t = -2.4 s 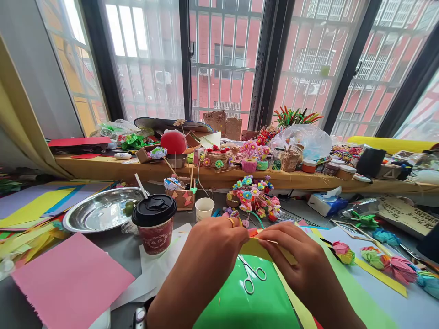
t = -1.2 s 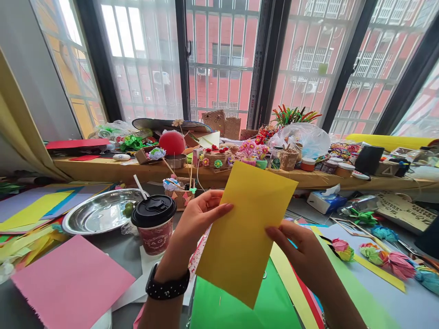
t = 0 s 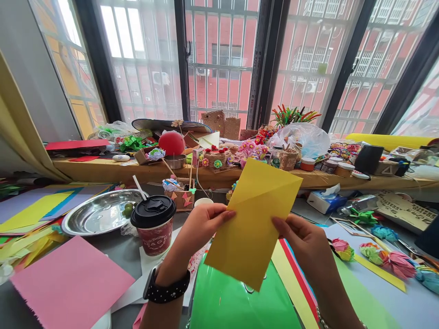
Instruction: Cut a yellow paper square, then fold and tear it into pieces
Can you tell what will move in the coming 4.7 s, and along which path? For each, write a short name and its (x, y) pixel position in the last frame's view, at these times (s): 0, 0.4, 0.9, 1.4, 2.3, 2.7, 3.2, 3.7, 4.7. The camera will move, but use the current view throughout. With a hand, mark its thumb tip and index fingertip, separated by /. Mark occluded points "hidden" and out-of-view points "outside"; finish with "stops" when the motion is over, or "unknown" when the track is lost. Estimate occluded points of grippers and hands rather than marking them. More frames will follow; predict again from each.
yellow paper sheet: (254, 224) (267, 218) (277, 209) (252, 237) (252, 212) (253, 219) (253, 219) (253, 208) (242, 224)
left hand: (237, 213)/(237, 225) (234, 229)/(232, 236) (221, 230)/(219, 230) (245, 217)/(246, 222) (256, 209)/(226, 182) (269, 210)/(237, 185) (273, 212)/(254, 193) (250, 202)/(243, 189) (226, 186)/(264, 191)
right hand: (274, 219)/(268, 221) (284, 214)/(279, 216) (292, 212)/(288, 210) (273, 221)/(269, 228) (269, 225)/(264, 227) (262, 228)/(253, 228) (264, 228)/(261, 239) (285, 217)/(283, 230) (247, 248)/(246, 210)

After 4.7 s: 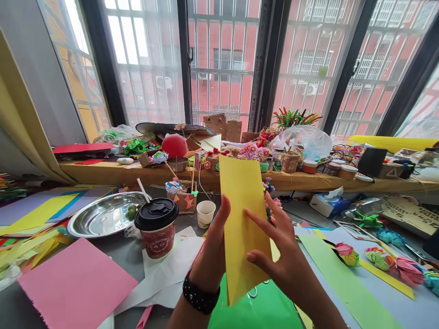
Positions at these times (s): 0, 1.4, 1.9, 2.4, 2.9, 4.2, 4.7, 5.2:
yellow paper sheet: (244, 227) (243, 236) (245, 240) (246, 234) (246, 254) (246, 253) (233, 242) (246, 256)
left hand: (229, 189)/(266, 194) (235, 224)/(239, 228) (246, 231)/(246, 238) (202, 216)/(206, 216) (240, 239)/(240, 245) (236, 245)/(243, 244) (215, 234)/(215, 242) (224, 235)/(224, 241)
right hand: (250, 251)/(249, 213) (274, 233)/(265, 230) (266, 237)/(261, 228) (280, 231)/(275, 231) (263, 242)/(253, 244) (256, 246)/(249, 249) (278, 226)/(272, 219) (261, 239)/(254, 244)

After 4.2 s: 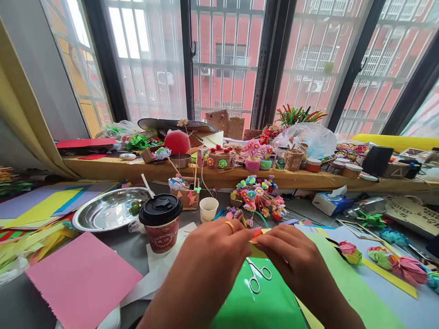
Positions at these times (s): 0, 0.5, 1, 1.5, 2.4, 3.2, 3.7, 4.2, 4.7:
yellow paper sheet: (252, 249) (239, 238) (252, 253) (261, 258) (261, 253) (264, 252) (244, 231) (253, 247) (255, 249)
left hand: (243, 241)/(250, 241) (220, 230)/(221, 238) (230, 231)/(230, 238) (210, 223)/(211, 227) (216, 211)/(218, 209) (255, 234)/(253, 241) (217, 219)/(219, 222) (245, 230)/(244, 236) (246, 233)/(246, 239)
right hand: (263, 243)/(256, 246) (285, 223)/(278, 216) (267, 236)/(260, 240) (282, 234)/(274, 239) (285, 231)/(279, 236) (270, 238)/(261, 239) (293, 224)/(286, 224) (266, 237)/(257, 235) (270, 238)/(262, 240)

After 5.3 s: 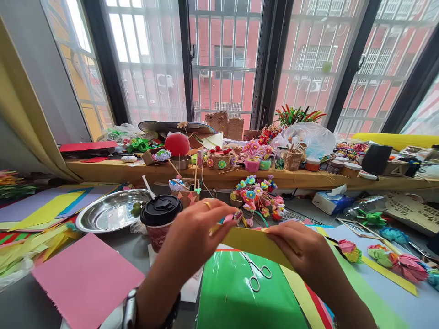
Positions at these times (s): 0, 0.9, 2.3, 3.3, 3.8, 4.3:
yellow paper sheet: (255, 243) (248, 245) (237, 234) (259, 232) (247, 243) (235, 236)
left hand: (230, 220)/(234, 213) (234, 230)/(238, 236) (222, 222)/(225, 229) (214, 211)/(218, 212) (237, 225)/(240, 232) (223, 218)/(225, 224)
right hand: (274, 234)/(266, 236) (283, 225)/(278, 221) (290, 226)/(283, 227) (275, 229)/(269, 230) (273, 231)/(264, 232) (276, 222)/(272, 214)

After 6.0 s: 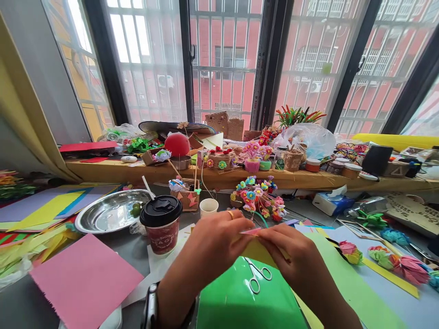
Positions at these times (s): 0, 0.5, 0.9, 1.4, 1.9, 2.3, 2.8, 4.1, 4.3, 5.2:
yellow paper sheet: (255, 249) (235, 238) (242, 206) (265, 212) (261, 220) (261, 232) (262, 239) (268, 216) (287, 217) (293, 241)
left hand: (248, 230)/(250, 230) (227, 222)/(229, 225) (219, 192)/(220, 193) (237, 201)/(232, 186) (260, 217)/(226, 185) (260, 214)/(227, 188) (280, 223)/(260, 192) (266, 226)/(255, 195) (282, 246)/(272, 197) (271, 265)/(286, 209)
right hand: (264, 238)/(254, 239) (286, 226)/(278, 224) (288, 216)/(279, 214) (282, 221)/(278, 222) (279, 225)/(275, 226) (277, 229)/(274, 235) (271, 234)/(267, 245) (298, 213)/(313, 197) (307, 215)/(329, 192) (321, 225)/(316, 218)

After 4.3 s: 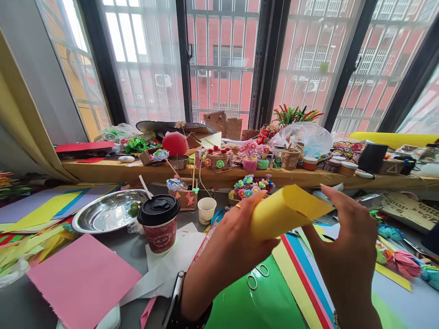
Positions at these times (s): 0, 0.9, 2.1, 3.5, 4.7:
yellow paper sheet: (281, 214) (287, 237) (280, 260) (284, 278) (282, 286)
left hand: (276, 242)/(267, 195) (265, 261)/(279, 206) (266, 236)/(274, 233) (269, 238)/(274, 245) (263, 242)/(273, 251)
right hand: (301, 211)/(321, 188) (314, 220)/(309, 214) (282, 242)/(273, 237) (289, 247)/(276, 244) (289, 248)/(273, 245)

